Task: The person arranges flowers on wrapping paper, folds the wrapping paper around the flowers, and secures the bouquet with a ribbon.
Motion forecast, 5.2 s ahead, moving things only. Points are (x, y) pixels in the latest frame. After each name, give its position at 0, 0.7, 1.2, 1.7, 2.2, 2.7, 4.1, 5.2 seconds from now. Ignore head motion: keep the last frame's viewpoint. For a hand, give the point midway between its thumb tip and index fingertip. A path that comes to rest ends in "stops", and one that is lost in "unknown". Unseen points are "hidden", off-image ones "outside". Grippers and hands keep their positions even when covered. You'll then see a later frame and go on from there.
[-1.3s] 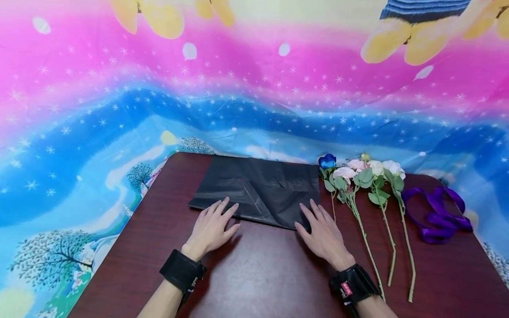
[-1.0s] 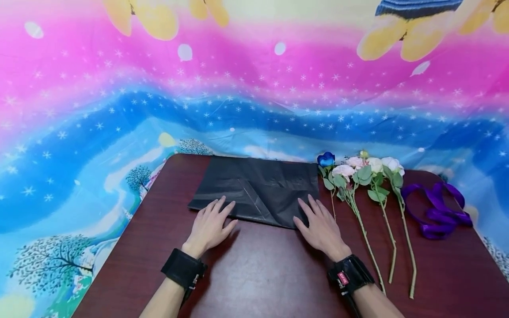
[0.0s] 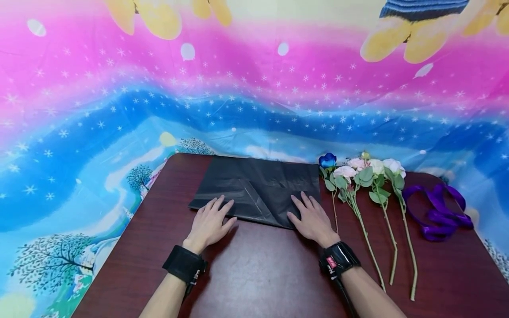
black wrapping paper: (258, 191) (258, 191) (259, 197) (258, 206) (257, 216) (257, 222) stops
left hand: (234, 211) (236, 212) (236, 216) (236, 221) (239, 227) (240, 229) (241, 221) (241, 223)

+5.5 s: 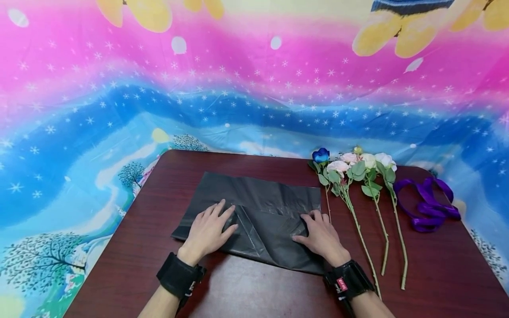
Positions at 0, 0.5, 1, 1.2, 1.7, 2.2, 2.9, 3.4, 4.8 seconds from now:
black wrapping paper: (251, 219) (252, 220) (251, 220) (251, 219) (250, 219) (250, 223) (243, 233) (234, 235) (235, 234)
left hand: (235, 218) (232, 217) (226, 213) (224, 211) (227, 206) (227, 210) (216, 233) (217, 240) (218, 242)
right hand: (299, 226) (298, 229) (300, 224) (301, 221) (299, 224) (295, 237) (291, 273) (286, 290) (281, 267)

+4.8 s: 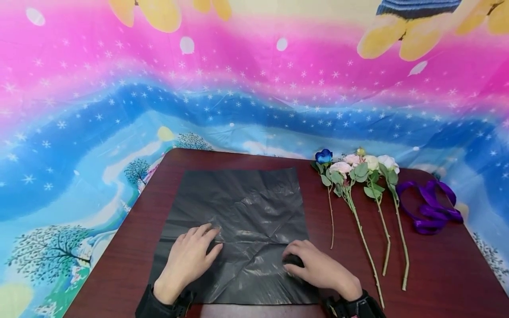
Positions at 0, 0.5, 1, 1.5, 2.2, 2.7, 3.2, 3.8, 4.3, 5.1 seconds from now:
black wrapping paper: (238, 231) (238, 231) (238, 231) (238, 231) (238, 231) (239, 233) (242, 230) (244, 229) (242, 232) (250, 229)
left hand: (221, 239) (218, 247) (213, 253) (211, 255) (208, 260) (209, 261) (214, 253) (217, 253) stops
right hand: (283, 264) (293, 243) unknown

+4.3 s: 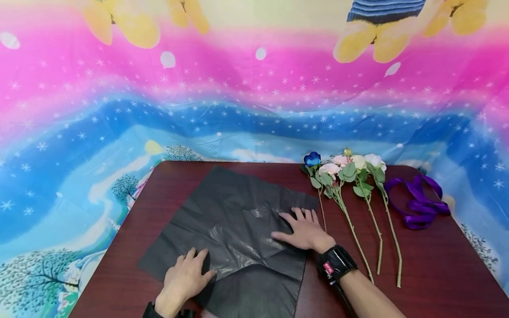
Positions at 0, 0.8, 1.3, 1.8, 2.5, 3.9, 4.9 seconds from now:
black wrapping paper: (234, 240) (242, 237) (249, 235) (257, 235) stops
left hand: (211, 265) (212, 262) (216, 260) (221, 263) (221, 258) (231, 219) (232, 231)
right hand: (279, 225) (291, 226) (297, 233) (305, 240) (307, 231) (341, 219) (346, 225)

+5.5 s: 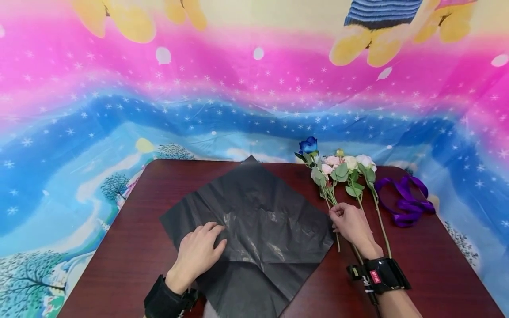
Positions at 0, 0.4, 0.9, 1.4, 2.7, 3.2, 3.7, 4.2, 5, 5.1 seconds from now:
blue rose: (321, 183) (295, 177) (267, 178) (252, 183) (249, 187) stops
left hand: (225, 236) (220, 238) (215, 240) (210, 242) (213, 240) (220, 229) (235, 227) (247, 225) (257, 230) unknown
right hand: (331, 213) (301, 209) (272, 207) (257, 209) (258, 205) (274, 204) (296, 203) (319, 205) (341, 215) (343, 217)

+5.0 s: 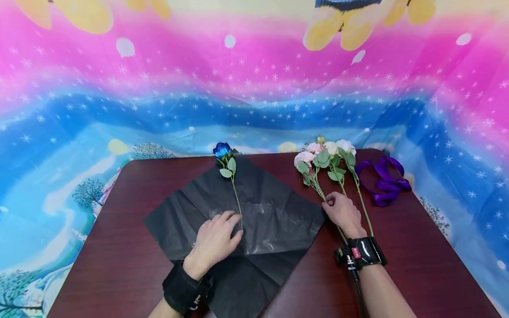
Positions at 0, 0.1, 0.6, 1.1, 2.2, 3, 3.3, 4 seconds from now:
pink flower stem: (325, 200) (325, 200) (324, 200) (325, 196) (277, 173) (246, 176) (242, 176) (239, 179)
right hand: (324, 201) (327, 203) (329, 209) (329, 206) (276, 183) (244, 183) (241, 183) (238, 188)

